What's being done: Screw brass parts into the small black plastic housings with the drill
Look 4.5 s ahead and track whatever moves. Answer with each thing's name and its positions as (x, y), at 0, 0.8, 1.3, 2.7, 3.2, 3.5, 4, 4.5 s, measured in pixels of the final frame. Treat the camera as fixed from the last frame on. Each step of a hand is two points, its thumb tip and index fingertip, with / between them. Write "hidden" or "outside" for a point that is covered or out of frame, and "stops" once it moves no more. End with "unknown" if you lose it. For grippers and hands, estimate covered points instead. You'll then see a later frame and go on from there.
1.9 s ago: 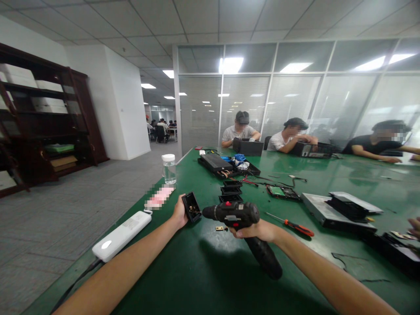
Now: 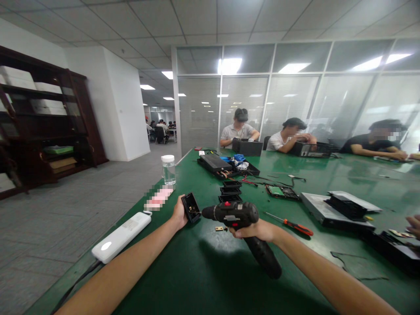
right hand: (239, 238)/(233, 233) (239, 238)/(232, 232) (239, 238)/(232, 232) (240, 238)/(234, 234) (240, 239)/(231, 233) (239, 240)/(228, 230) (239, 239)/(226, 225) (240, 240)/(232, 233)

